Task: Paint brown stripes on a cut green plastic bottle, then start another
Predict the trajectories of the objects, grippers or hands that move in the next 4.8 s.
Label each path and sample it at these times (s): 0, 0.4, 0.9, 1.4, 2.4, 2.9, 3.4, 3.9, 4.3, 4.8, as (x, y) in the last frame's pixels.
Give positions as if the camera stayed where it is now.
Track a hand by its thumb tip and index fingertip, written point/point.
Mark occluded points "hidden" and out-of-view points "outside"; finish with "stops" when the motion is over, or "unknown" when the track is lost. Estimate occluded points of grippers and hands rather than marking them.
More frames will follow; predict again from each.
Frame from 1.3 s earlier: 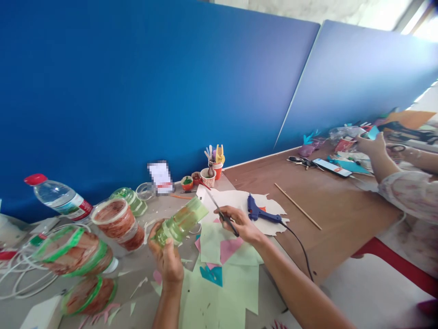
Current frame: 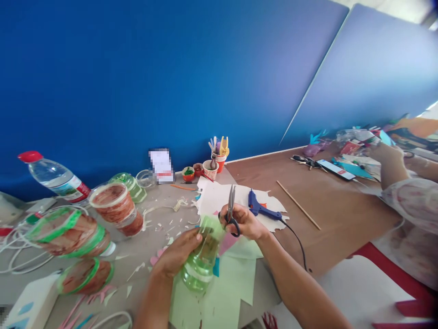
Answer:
cut green plastic bottle: (203, 254) (192, 228) (189, 219) (192, 216) (177, 220) (186, 221) (188, 219) stops
black-handled scissors: (231, 215) (229, 208) (214, 224) (214, 217) (217, 220) (214, 226) stops
left hand: (203, 234)/(213, 230) (187, 222)/(189, 209) (179, 216)/(185, 209) (159, 215)/(177, 209) (189, 225)/(163, 208) (202, 227)/(175, 209) (198, 225)/(184, 207) (194, 223)/(182, 208) (196, 223)/(183, 207) (195, 222)/(178, 207)
right hand: (226, 230)/(222, 215) (224, 218)/(218, 201) (208, 230)/(203, 211) (211, 227)/(204, 215) (211, 235)/(208, 219) (207, 238)/(203, 226) (203, 236)/(205, 229) (204, 233)/(206, 224) (207, 231)/(208, 224) (205, 236)/(207, 227)

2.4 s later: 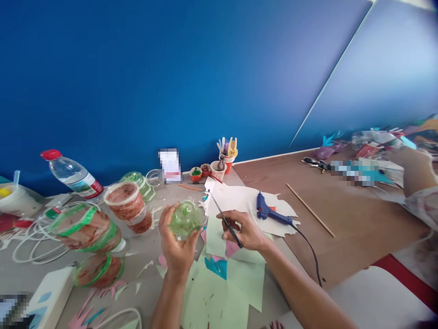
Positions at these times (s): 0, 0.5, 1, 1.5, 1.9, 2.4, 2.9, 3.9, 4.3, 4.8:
cut green plastic bottle: (186, 220) (195, 221) (197, 220) (197, 219) (196, 219) (195, 218) (195, 218) (200, 219) (207, 219) (204, 219)
left hand: (199, 226)/(173, 207) (211, 229)/(185, 209) (206, 226)/(193, 207) (203, 224)/(191, 208) (205, 224)/(192, 207) (203, 222)/(188, 207) (203, 222)/(189, 208) (207, 224)/(196, 208) (209, 226)/(201, 208) (206, 227)/(201, 208)
right hand: (220, 237)/(217, 220) (216, 240)/(212, 227) (212, 237)/(213, 230) (212, 235)/(214, 225) (215, 232)/(216, 226) (213, 238)/(216, 228) (212, 235)/(215, 229) (216, 231)/(218, 224) (216, 227)/(219, 221) (220, 225)/(224, 223)

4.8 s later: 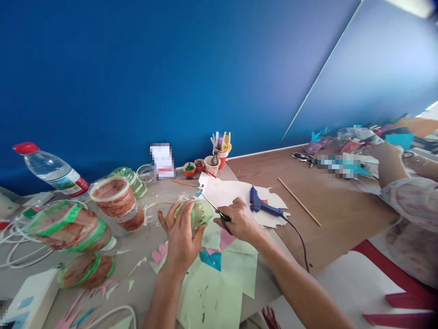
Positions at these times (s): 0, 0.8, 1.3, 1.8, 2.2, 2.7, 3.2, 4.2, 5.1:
cut green plastic bottle: (198, 213) (191, 216) (193, 218) (196, 219) (195, 219) (195, 218) (191, 214) (205, 192) (169, 195)
black-handled scissors: (220, 215) (224, 205) (223, 212) (224, 221) (222, 211) stops
left hand: (200, 221)/(195, 203) (179, 210)/(180, 204) (174, 209)/(182, 204) (180, 210)/(185, 204) (184, 211)/(186, 202) (175, 207)/(184, 203) (173, 208)/(184, 204) (193, 213)/(200, 198) (152, 210)/(177, 206)
right hand: (214, 219)/(218, 217) (219, 214)/(222, 194) (224, 219)/(221, 197) (230, 226)/(218, 205) (226, 220)/(217, 207) (225, 215)/(210, 204) (209, 225)/(204, 208) (222, 207)/(212, 201) (244, 188)/(240, 186)

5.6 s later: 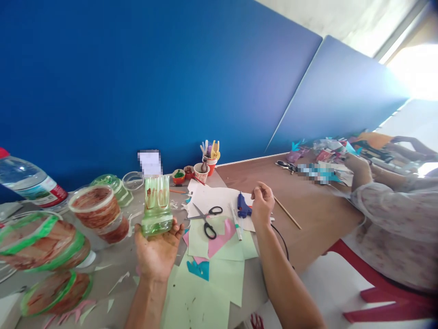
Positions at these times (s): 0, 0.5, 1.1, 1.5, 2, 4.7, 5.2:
cut green plastic bottle: (157, 206) (156, 208) (134, 215) (110, 239) (81, 260) (166, 201) (169, 203)
thin red paintbrush: (199, 181) (199, 181) (199, 181) (199, 181) (199, 181) (202, 161) (224, 180)
left hand: (140, 221)/(164, 217) (143, 221)/(165, 217) (135, 229)/(160, 217) (146, 228)/(158, 227) (140, 237)/(147, 233) (156, 219)/(167, 215) (163, 218)/(169, 215)
right hand: (257, 188)/(258, 184) (239, 192)/(237, 187) (207, 218)/(200, 220) (208, 216)/(202, 219) (212, 215)/(207, 218) (193, 158)/(192, 160) (231, 173)/(224, 176)

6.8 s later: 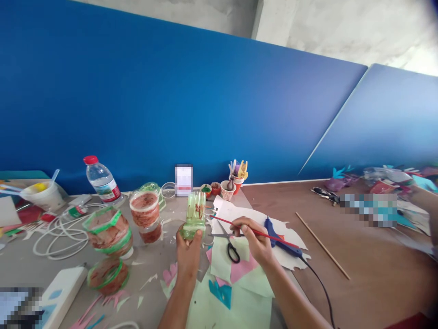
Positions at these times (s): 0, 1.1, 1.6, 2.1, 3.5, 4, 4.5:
left hand: (199, 228)/(189, 223) (200, 229)/(188, 221) (202, 230)/(190, 222) (198, 232)/(180, 222) (199, 233)/(179, 220) (199, 231)/(180, 221) (200, 229)/(183, 220)
right hand: (243, 226)/(233, 227) (244, 228)/(236, 232) (247, 226)/(239, 227) (244, 229)/(237, 236) (244, 228)/(238, 235) (247, 226)/(240, 230) (247, 224)/(241, 230)

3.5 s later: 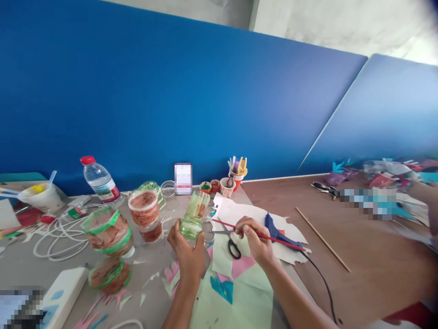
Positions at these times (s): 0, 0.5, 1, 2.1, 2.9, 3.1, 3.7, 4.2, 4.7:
thin red paintbrush: (255, 234) (256, 229) (259, 230) (262, 230) (262, 227) (262, 226) (262, 227) (263, 225) (256, 228)
left hand: (199, 230)/(178, 218) (199, 229)/(180, 219) (200, 227)/(183, 218) (193, 224)/(197, 224) (187, 222)/(200, 221) (186, 224)/(200, 219) (187, 225)/(203, 224) (189, 224)/(202, 225) (188, 223)/(195, 225)
right hand: (244, 224)/(238, 232) (247, 222)/(240, 227) (248, 220)/(241, 227) (250, 220)/(243, 226) (252, 216)/(245, 224) (255, 215)/(248, 225) (256, 214)/(246, 224) (257, 214)/(247, 224) (242, 222)/(239, 227)

